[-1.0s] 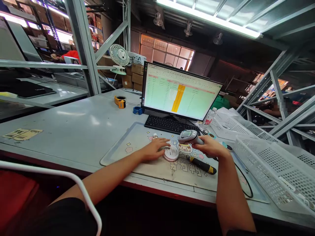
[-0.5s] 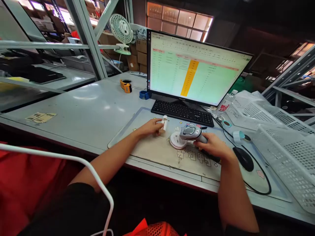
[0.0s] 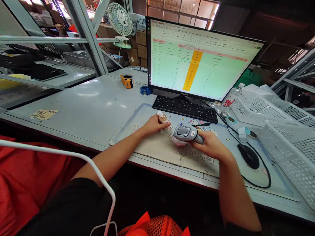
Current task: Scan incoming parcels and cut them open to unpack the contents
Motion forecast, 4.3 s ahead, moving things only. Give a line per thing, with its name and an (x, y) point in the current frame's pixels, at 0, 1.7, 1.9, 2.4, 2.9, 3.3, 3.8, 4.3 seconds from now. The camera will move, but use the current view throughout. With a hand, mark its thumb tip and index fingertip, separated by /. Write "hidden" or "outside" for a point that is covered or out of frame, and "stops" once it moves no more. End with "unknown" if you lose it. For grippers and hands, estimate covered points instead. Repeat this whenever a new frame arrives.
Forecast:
gray barcode scanner: (188, 134) (226, 140) stops
round white cosmetic compact: (176, 140) (184, 134) (204, 123) (197, 126) (185, 124) (203, 120) (202, 122) (209, 122)
right hand: (192, 143)/(190, 141) (178, 139)/(179, 123) (199, 110)/(186, 112) (199, 119)/(188, 120) (186, 135)/(183, 122) (215, 118)/(201, 111) (209, 116)/(198, 114) (218, 114)/(201, 115)

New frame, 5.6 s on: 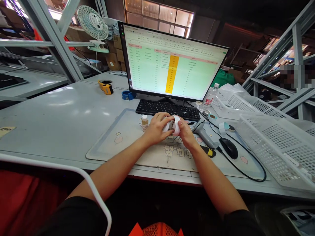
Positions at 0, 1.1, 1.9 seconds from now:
round white cosmetic compact: (174, 125) (175, 132) (163, 131)
left hand: (174, 130)/(175, 119) (182, 141)/(186, 126) (169, 136)/(167, 128)
right hand: (179, 120)/(173, 115) (177, 118)/(166, 123) (223, 139)/(224, 133)

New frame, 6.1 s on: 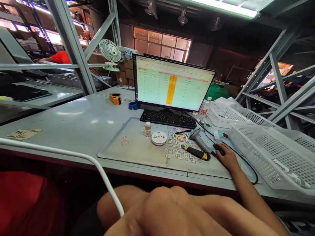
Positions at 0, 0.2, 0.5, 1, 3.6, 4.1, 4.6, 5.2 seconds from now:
right hand: (217, 150)/(216, 144) (217, 150)/(216, 145) (217, 149)/(217, 142) (152, 124)/(154, 112) unknown

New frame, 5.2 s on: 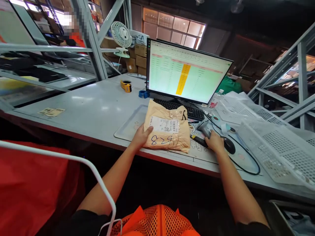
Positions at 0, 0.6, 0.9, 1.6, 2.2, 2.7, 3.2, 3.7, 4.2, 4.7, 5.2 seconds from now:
gray barcode scanner: (205, 130) (203, 126) (199, 125) (207, 129) hidden hidden (208, 131) stops
yellow Sbeauty mailer bag: (166, 129) (166, 128) (166, 128) (164, 126) (164, 126) (157, 119) (152, 137) (146, 142) (152, 138) (154, 137) (153, 135)
black and yellow utility knife: (199, 140) (199, 140) (199, 140) (199, 140) (199, 140) (199, 140) (203, 135) (142, 131) (195, 136) (202, 140) (202, 140)
left hand: (154, 126)/(153, 123) (153, 126)/(153, 123) (153, 126)/(153, 124) (151, 125)/(150, 125) (151, 125)/(150, 126) (145, 124)/(142, 124) (127, 142)/(132, 141) (130, 137)/(130, 141) (130, 138)/(137, 137) (151, 126)/(152, 122) (148, 120)/(148, 125)
right hand: (206, 137)/(211, 131) (211, 136)/(208, 133) (205, 135)/(201, 132) (205, 125)/(210, 122) (192, 118)/(193, 114) (189, 119)/(188, 114) (201, 133)/(198, 128) (143, 131)/(142, 135) (193, 134)/(191, 130) (151, 137)/(148, 131) (145, 128)/(147, 128)

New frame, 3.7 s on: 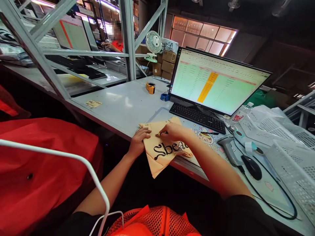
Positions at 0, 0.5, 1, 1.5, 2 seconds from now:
yellow Sbeauty mailer bag: (163, 145) (169, 142) (171, 141) (170, 139) (161, 143)
black and yellow utility knife: (162, 134) (212, 149) (221, 155) stops
left hand: (150, 137)/(149, 140) (151, 138)/(156, 138) (170, 129)/(170, 126) (168, 124)/(166, 128) (155, 116)/(154, 119)
right hand: (163, 134)/(161, 137) (211, 146)/(209, 141) (169, 141)/(167, 134) (164, 131)/(166, 131) (173, 168)/(174, 175)

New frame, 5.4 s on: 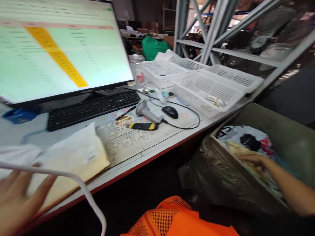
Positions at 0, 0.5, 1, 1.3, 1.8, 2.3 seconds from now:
gray barcode scanner: (148, 112) (151, 115) (136, 110) (120, 139) (152, 106) hidden
pale yellow goods in frosted wrapping: hidden (40, 182) (26, 190) stops

